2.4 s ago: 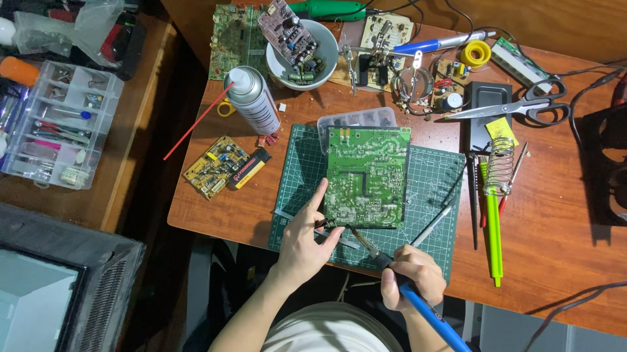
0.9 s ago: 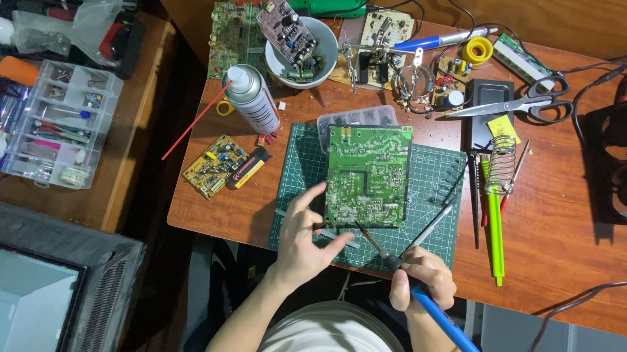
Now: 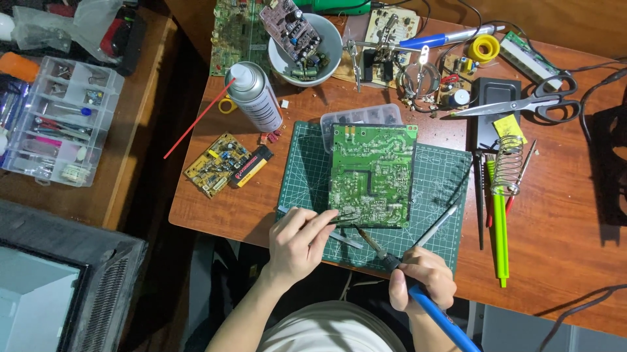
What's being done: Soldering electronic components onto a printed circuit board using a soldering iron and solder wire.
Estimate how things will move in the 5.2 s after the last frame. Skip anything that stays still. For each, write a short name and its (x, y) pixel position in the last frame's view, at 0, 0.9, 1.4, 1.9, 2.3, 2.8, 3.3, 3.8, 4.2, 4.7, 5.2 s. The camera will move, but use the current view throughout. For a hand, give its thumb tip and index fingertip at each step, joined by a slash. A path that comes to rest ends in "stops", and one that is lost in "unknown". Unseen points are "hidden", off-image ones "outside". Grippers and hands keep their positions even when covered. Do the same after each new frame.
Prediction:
thin black tweezers: (333, 222) (329, 226) (330, 229) (329, 228) (329, 228) (329, 228) (330, 229) (328, 230) (301, 220) stops
left hand: (332, 224)/(334, 211) (323, 225)/(324, 219) (322, 230)/(323, 227) (321, 228)/(321, 226) (322, 228)/(322, 224) (321, 229)/(322, 225) (321, 231)/(322, 227) (320, 233)/(322, 228) (304, 224)/(300, 216) stops

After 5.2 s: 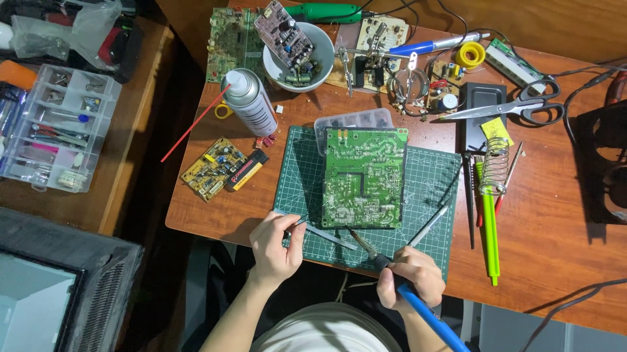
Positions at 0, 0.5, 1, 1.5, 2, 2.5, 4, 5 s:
thin black tweezers: (298, 223) (304, 227) (310, 226) (314, 226) (318, 225) stops
left hand: (302, 225)/(298, 219) (310, 225)/(306, 220) (310, 230)/(310, 222) stops

